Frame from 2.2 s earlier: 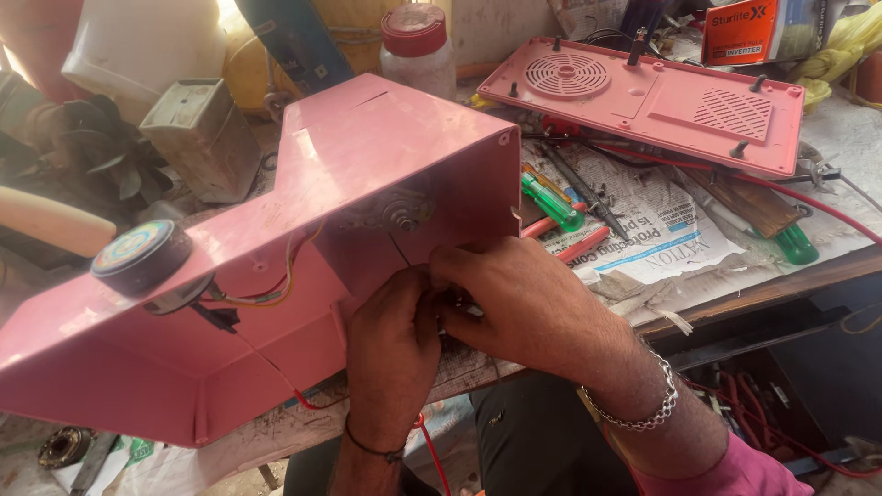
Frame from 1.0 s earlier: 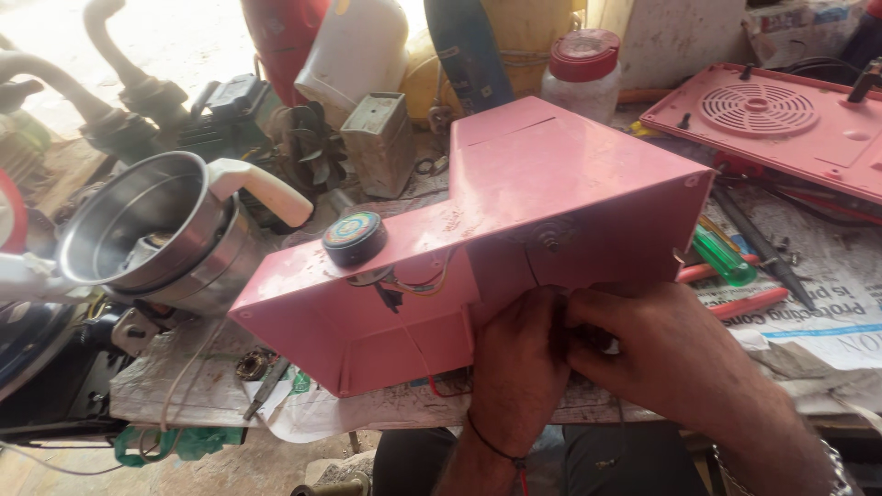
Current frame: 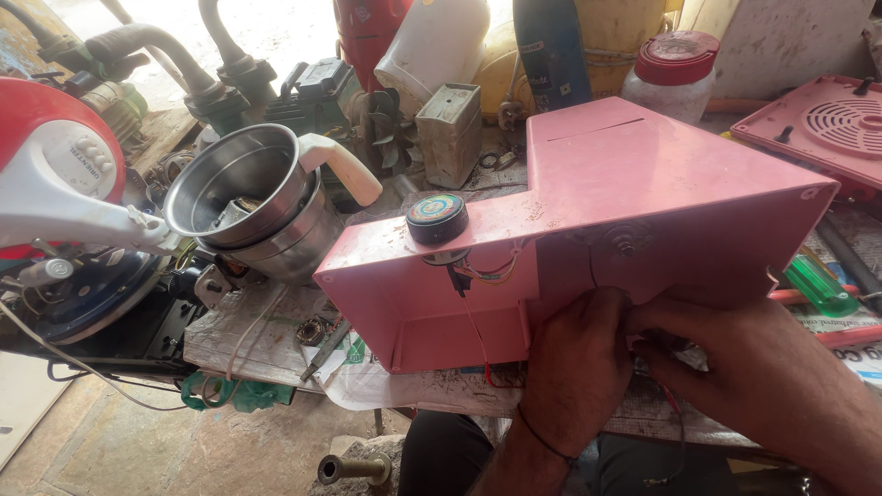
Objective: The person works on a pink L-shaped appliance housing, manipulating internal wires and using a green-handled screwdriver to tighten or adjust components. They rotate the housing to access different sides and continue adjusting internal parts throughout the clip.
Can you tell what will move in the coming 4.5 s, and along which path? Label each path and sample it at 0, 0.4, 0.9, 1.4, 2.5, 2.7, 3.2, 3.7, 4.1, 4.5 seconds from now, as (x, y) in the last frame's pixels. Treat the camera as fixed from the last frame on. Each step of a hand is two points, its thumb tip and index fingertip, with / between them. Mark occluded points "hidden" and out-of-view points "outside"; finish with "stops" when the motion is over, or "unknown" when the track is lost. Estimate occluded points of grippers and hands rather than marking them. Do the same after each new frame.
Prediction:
left hand: (620, 328)/(625, 305) (624, 327)/(624, 315) (628, 311)/(623, 305) (626, 316)/(617, 314) (623, 325)/(644, 292) (618, 331)/(645, 292) (617, 332)/(642, 300) (616, 325)/(641, 291) (631, 322)/(645, 299) (623, 323)/(633, 308)
right hand: (647, 361)/(636, 334) (652, 359)/(644, 332) (652, 349)/(648, 315) (660, 333)/(660, 312) (675, 316)/(670, 287) (665, 319)/(670, 293) (661, 322)/(668, 294) (665, 309)/(678, 287) (666, 313)/(681, 288) (662, 315)/(671, 288)

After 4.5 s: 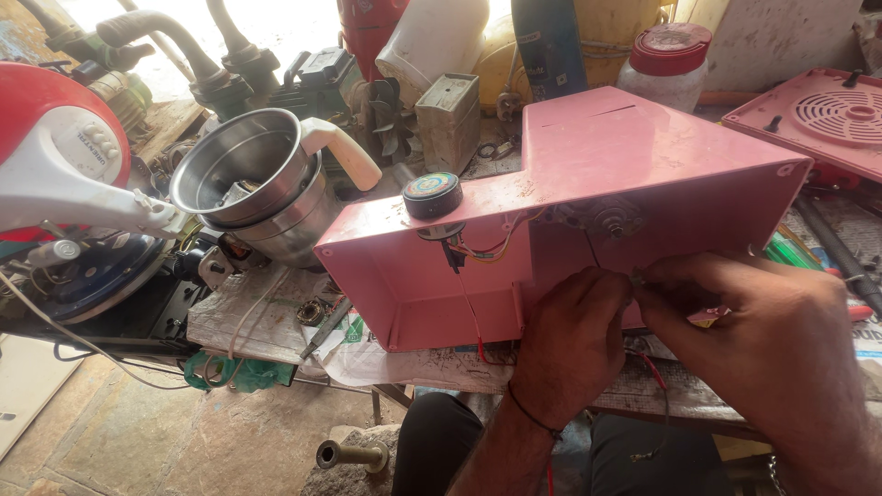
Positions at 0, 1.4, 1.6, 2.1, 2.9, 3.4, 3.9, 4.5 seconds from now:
left hand: (614, 309)/(623, 293) (417, 293)/(415, 267) (424, 242)/(437, 228) (448, 237)/(461, 227) (444, 239)/(464, 231) (436, 240)/(452, 226) (440, 235)/(453, 232) (437, 235)/(447, 235)
right hand: (651, 299)/(660, 273) (576, 320)/(578, 293) (511, 298)/(504, 269) (472, 242)/(480, 235) (492, 245)/(490, 231) (465, 241)/(469, 229) (467, 252)/(469, 234) (464, 230)/(471, 242)

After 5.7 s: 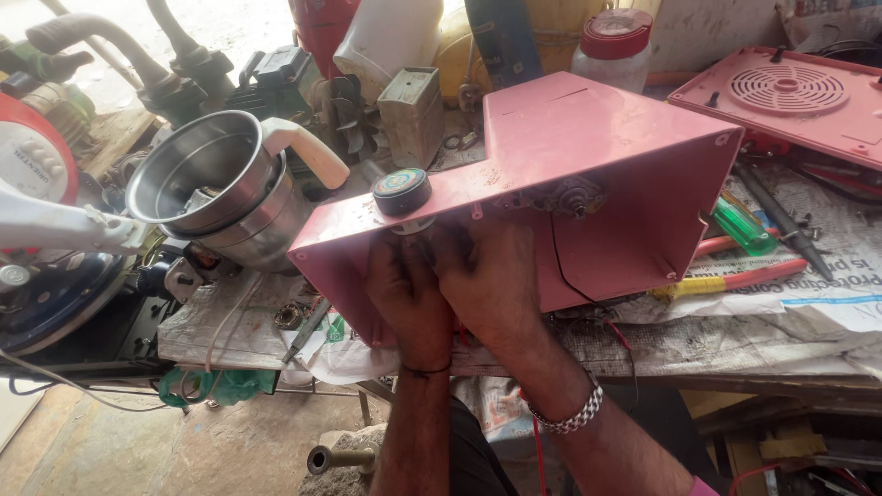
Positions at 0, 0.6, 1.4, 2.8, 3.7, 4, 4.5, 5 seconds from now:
yellow and white wires: hidden hidden hidden (521, 240) (595, 226) (597, 232) (573, 255) (545, 256)
left hand: (411, 240)/(423, 237) (408, 237)/(417, 224) (400, 236)/(404, 235) (474, 292)/(481, 273) (463, 323)/(465, 306) (566, 234)/(535, 176) (571, 272)/(560, 230) (570, 325)/(561, 293)
right hand: (437, 230)/(449, 250) (439, 237)/(436, 232) (465, 237)/(471, 235) (500, 309)/(498, 273) (659, 250)/(672, 237) (657, 255)/(673, 249) (661, 268)/(663, 268) (775, 208)/(772, 201)

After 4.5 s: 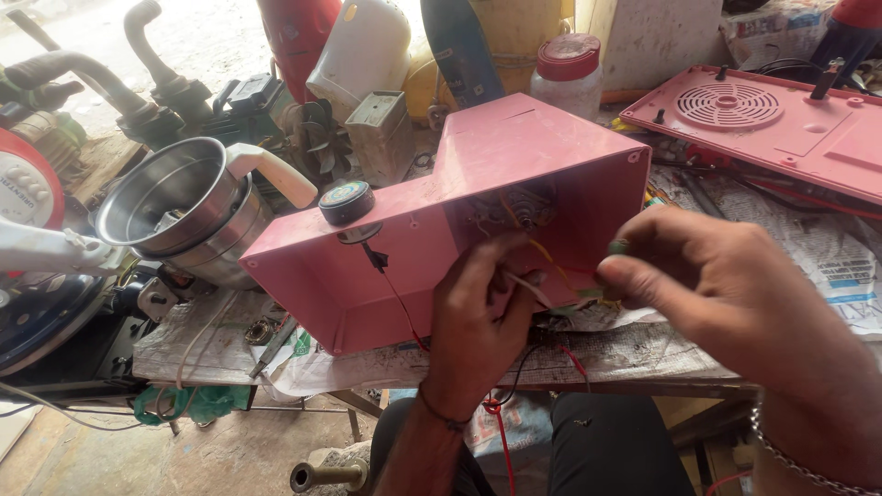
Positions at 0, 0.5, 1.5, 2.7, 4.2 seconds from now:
green-handled screwdriver: (668, 227) (668, 227) (796, 141) (595, 255) (601, 261)
yellow and white wires: (535, 265) (505, 267) (490, 244) stops
left hand: (534, 281)/(521, 241) (530, 333)/(520, 301) (534, 271)/(496, 233) (503, 203)/(489, 171) (500, 206)/(487, 176)
right hand: (617, 276)/(622, 276) (722, 217)/(720, 210) (773, 166)/(795, 153) (602, 286)/(615, 270) (603, 294)/(634, 278)

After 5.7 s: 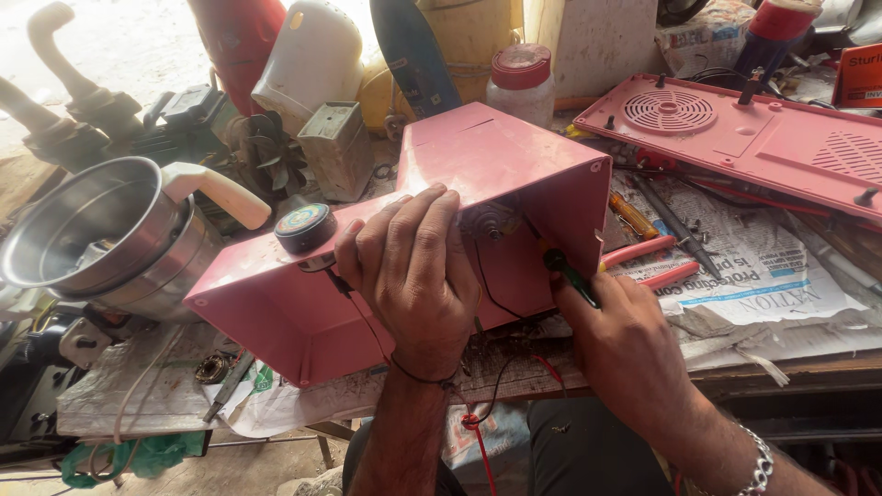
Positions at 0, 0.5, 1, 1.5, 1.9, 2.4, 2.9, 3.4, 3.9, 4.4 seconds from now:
green-handled screwdriver: (558, 263) (556, 260) (583, 285) (574, 301) (581, 297) (577, 294) (569, 285) (567, 264) (572, 273) (552, 247)
left hand: (452, 208)/(453, 196) (452, 216)/(449, 195) (559, 302)/(584, 262) (556, 291)/(557, 278) (562, 298)/(584, 270) (564, 287)/(574, 253) (553, 284)/(575, 250) (548, 267)/(555, 241) (558, 250)/(578, 212) (473, 163)/(482, 143)
right hand: (582, 316)/(558, 272) (571, 306)/(573, 270) (579, 306)/(598, 276) (589, 326)/(585, 282) (584, 319)/(596, 281) (576, 320)/(592, 280) (578, 309)/(585, 264) (562, 290)/(582, 273) (566, 289)/(586, 279) (563, 279)/(584, 247)

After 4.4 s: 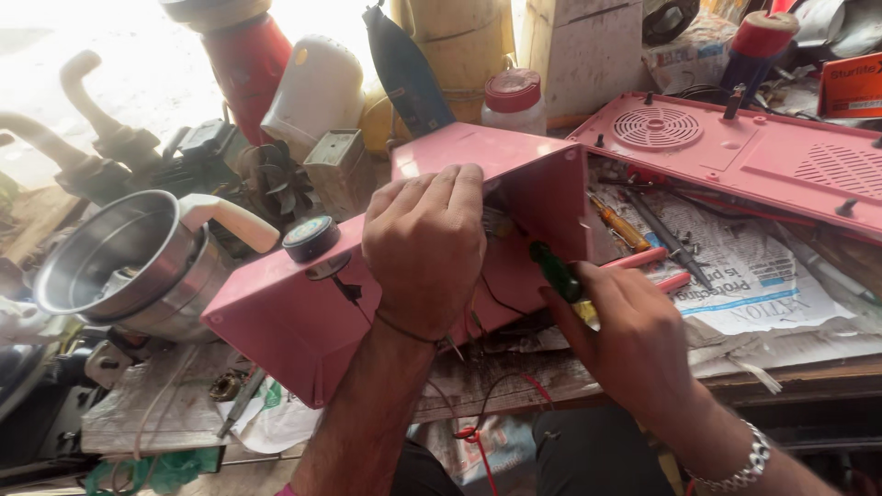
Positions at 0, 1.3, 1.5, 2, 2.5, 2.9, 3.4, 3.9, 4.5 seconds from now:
pink L-shaped appliance housing: (407, 256) (420, 248) (418, 255) (418, 256) (421, 227) stops
green-handled screwdriver: (546, 260) (554, 278) (560, 270) (561, 270) (559, 244) (563, 245) (568, 246) (573, 248) hidden
left hand: (464, 185)/(472, 165) (474, 130)/(469, 138) (473, 145)/(469, 155) (472, 147)/(468, 142) (462, 118)/(459, 132) (463, 121)/(464, 132) stops
right hand: (558, 291)/(577, 260) (572, 337)/(562, 330) (586, 323)/(576, 311) (577, 331)/(571, 323) (577, 298)/(561, 284) (589, 279)/(572, 275) (589, 280)/(566, 270) (591, 286)/(580, 277) (589, 321)/(575, 315)

